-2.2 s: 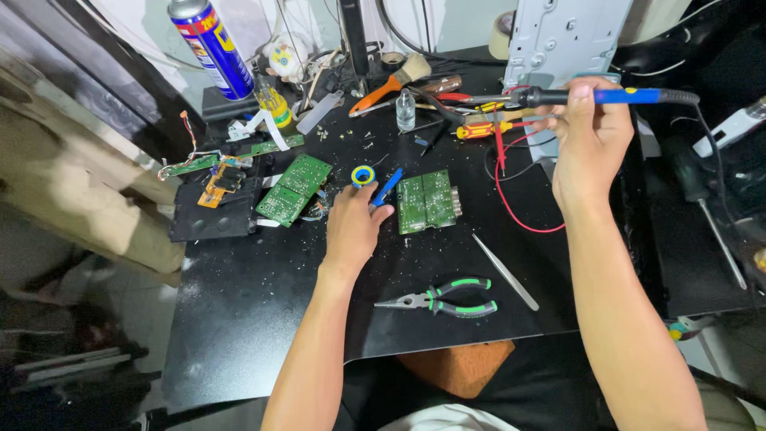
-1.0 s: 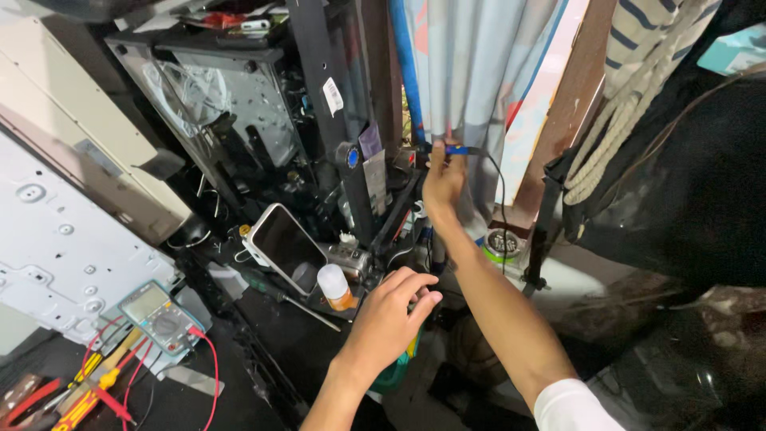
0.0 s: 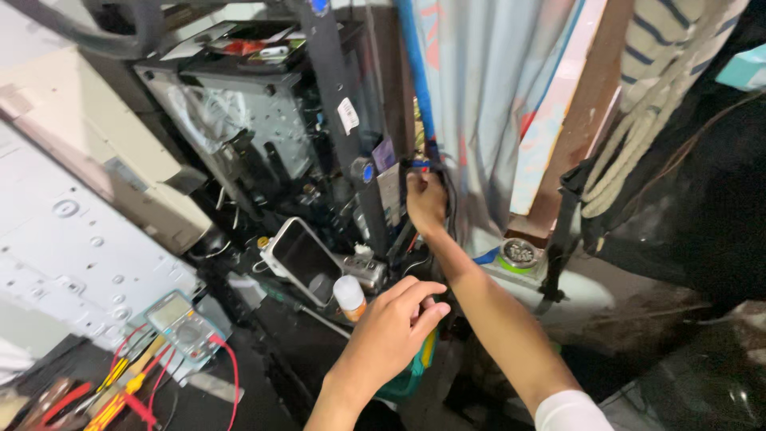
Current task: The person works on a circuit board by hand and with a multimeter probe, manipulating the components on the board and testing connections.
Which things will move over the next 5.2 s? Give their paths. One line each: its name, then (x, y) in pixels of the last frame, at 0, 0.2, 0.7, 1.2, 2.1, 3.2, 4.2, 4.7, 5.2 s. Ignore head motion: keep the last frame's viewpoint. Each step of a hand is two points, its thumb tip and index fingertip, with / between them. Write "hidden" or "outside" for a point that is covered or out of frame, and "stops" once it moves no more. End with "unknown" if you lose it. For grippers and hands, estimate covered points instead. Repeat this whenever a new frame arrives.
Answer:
green circuit board with chips: outside outside outside (227, 338) outside outside outside outside outside
metal tweezers: outside outside outside (289, 396) outside outside outside outside outside
RCA jack connector block: outside outside outside (247, 329) outside outside outside outside outside
left hand: (447, 309)/(444, 290) (442, 307)/(441, 283) (281, 349)/(260, 281) (277, 356)/(259, 276) (31, 414)/outside (36, 415)/outside outside outside outside
right hand: (411, 172)/(420, 171) (479, 133)/(467, 151) (340, 226)/(342, 219) (342, 349)/(351, 330) (45, 403)/(14, 393) (13, 400)/(34, 390) (18, 373)/(25, 367) (29, 354)/(23, 363) outside

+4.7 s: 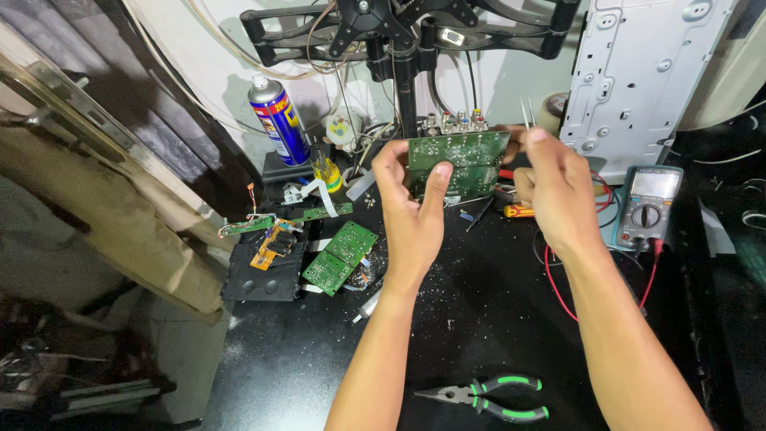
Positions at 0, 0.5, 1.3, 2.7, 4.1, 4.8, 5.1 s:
green circuit board with chips: (456, 165) (398, 193) (408, 181) (426, 197) (423, 193) (419, 190) (426, 202)
metal tweezers: (529, 126) (473, 200) (462, 192) (484, 218) (478, 211) (480, 207) (485, 196)
RCA jack connector block: (455, 122) (410, 173) (419, 146) (461, 195) (454, 188) (449, 186) (458, 196)
left hand: (444, 165)/(411, 141) (378, 168)/(377, 144) (408, 183)/(380, 136) (437, 215)/(427, 149) (432, 203)/(422, 155) (425, 198)/(411, 152) (434, 212)/(426, 163)
right hand: (528, 139)/(507, 140) (486, 210)/(474, 198) (470, 202)/(461, 197) (493, 221)/(490, 223) (482, 219)/(474, 217) (491, 215)/(482, 211) (497, 205)/(488, 205)

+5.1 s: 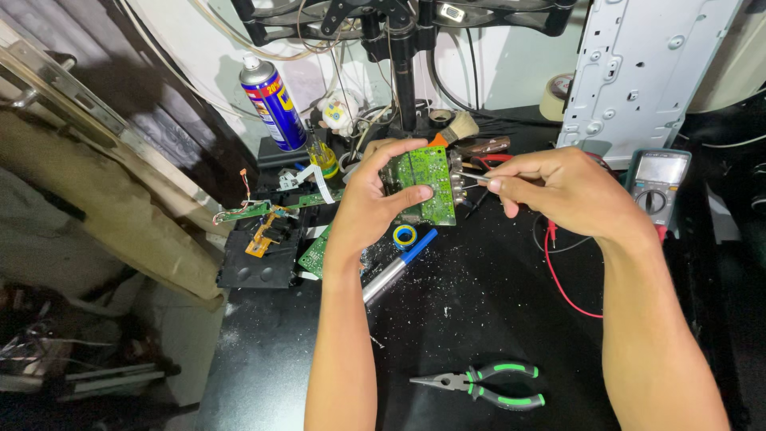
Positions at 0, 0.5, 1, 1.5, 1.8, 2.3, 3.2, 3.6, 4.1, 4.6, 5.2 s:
metal tweezers: (486, 180) (485, 190) (484, 190) (481, 195) (481, 186) (481, 184) (483, 180) (484, 181) (488, 183) (482, 182) (471, 188)
RCA jack connector block: (457, 180) (461, 187) (460, 187) (463, 190) (462, 183) (463, 182) (464, 176) (465, 177) (471, 174) (444, 166) (450, 164)
left hand: (432, 196)/(424, 144) (436, 198)/(431, 150) (437, 197)/(431, 150) (438, 204)/(437, 155) (438, 194)/(434, 149) (440, 189)/(433, 145) (442, 181)/(432, 141) (442, 183)/(433, 143) (445, 185)/(438, 144) (411, 185)/(392, 169) (426, 185)/(409, 172)
right hand: (498, 188)/(489, 189) (494, 195)/(492, 202) (492, 194)/(489, 202) (491, 199)/(486, 206) (489, 194)/(483, 197) (490, 191)/(483, 192) (490, 186)/(483, 188) (490, 188)/(484, 186) (501, 188)/(492, 189) (497, 193)/(488, 187) (487, 197)/(477, 194)

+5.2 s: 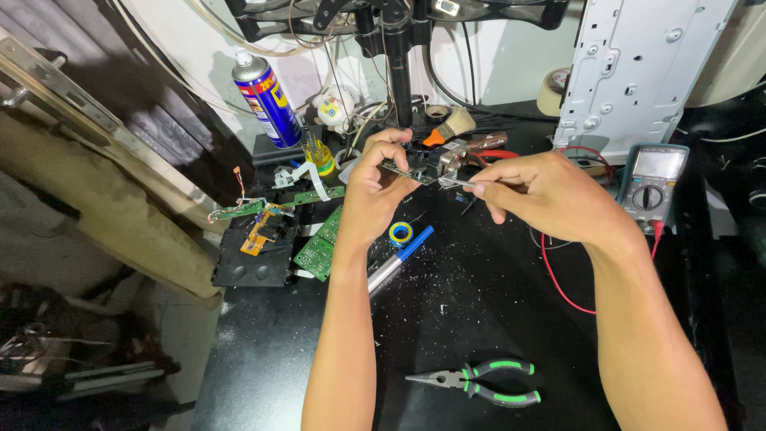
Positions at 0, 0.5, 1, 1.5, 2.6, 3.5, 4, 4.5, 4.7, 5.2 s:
green circuit board with chips: (407, 174) (415, 169) (411, 167) (406, 160) (420, 164) (417, 167) (423, 172) (429, 193) (428, 194) (423, 199)
metal tweezers: (467, 184) (469, 181) (459, 178) (459, 171) (471, 174) (471, 179) (472, 174) (477, 190) (476, 189) (472, 193)
RCA jack connector block: (445, 160) (451, 161) (443, 149) (437, 140) (443, 140) (452, 155) (460, 157) (462, 186) (463, 188) (456, 191)
left hand: (422, 182)/(405, 169) (422, 179)/(416, 166) (423, 174)/(409, 164) (417, 165)/(406, 155) (422, 166)/(420, 158) (428, 178)/(417, 164) (433, 174)/(422, 154) (440, 184)/(427, 163) (438, 183)/(425, 161) (435, 187)/(424, 169)
right hand: (482, 193)/(473, 191) (486, 191)/(474, 188) (471, 186)/(467, 193) (470, 177)/(465, 180) (483, 179)/(478, 179) (487, 184)/(473, 174) (481, 179)/(473, 177) (489, 195)/(472, 189) (484, 196)/(470, 189) (481, 201)/(469, 191)

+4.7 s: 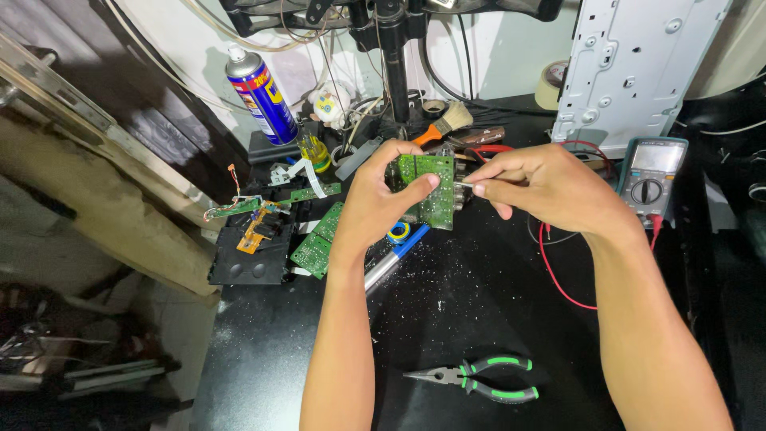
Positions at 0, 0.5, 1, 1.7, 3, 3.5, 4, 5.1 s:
green circuit board with chips: (425, 190) (420, 196) (418, 195) (420, 180) (463, 119) (456, 138) (442, 186) (444, 201)
metal tweezers: (473, 186) (469, 190) (467, 188) (482, 158) (543, 115) (522, 132) (516, 176) (507, 216)
RCA jack connector block: (460, 184) (453, 187) (453, 185) (473, 215) (473, 215) (473, 215) hidden hidden
left hand: (435, 180)/(422, 158) (431, 183)/(420, 165) (427, 180)/(418, 163) (414, 160)/(414, 149) (428, 155)/(430, 127) (438, 175)/(418, 139) (430, 225)/(411, 189) (426, 237)/(415, 198)
right hand: (481, 193)/(467, 186) (478, 197)/(466, 187) (479, 198)/(466, 185) (475, 182)/(473, 174) (501, 139)/(517, 114) (505, 151)/(511, 132) (469, 210)/(499, 197) (509, 233)/(520, 222)

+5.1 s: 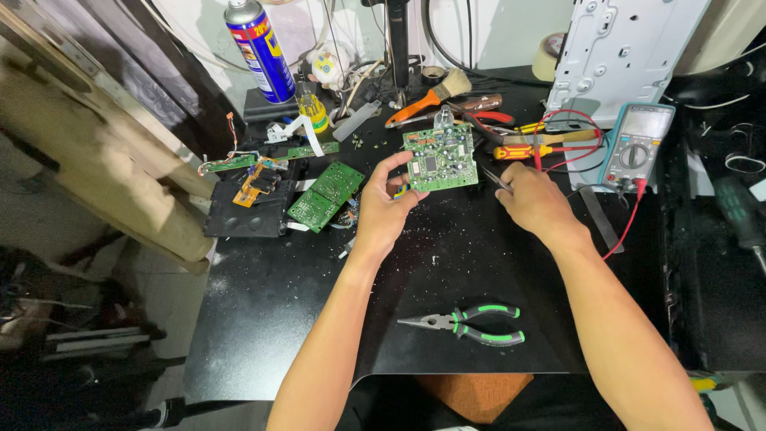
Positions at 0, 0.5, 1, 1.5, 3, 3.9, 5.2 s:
green circuit board with chips: (440, 158) (442, 195) (452, 223) stops
RCA jack connector block: hidden hidden (466, 152) (441, 177) (437, 165) (441, 177) (414, 166)
red multimeter probe: (537, 156) (537, 156) (537, 156) (537, 156) (537, 156) (549, 153) (494, 134)
left hand: (421, 194)/(412, 155) (415, 217)/(418, 180) (418, 224)/(429, 201) (440, 184)/(429, 158) (432, 179)/(420, 148) (431, 180)/(431, 152) (405, 170)/(405, 146)
right hand: (499, 195)/(510, 185) (492, 177)/(503, 162) (475, 171)/(481, 150) (466, 169)/(448, 170) (468, 171)/(475, 139) (533, 170)/(546, 154) (477, 142)/(484, 138)

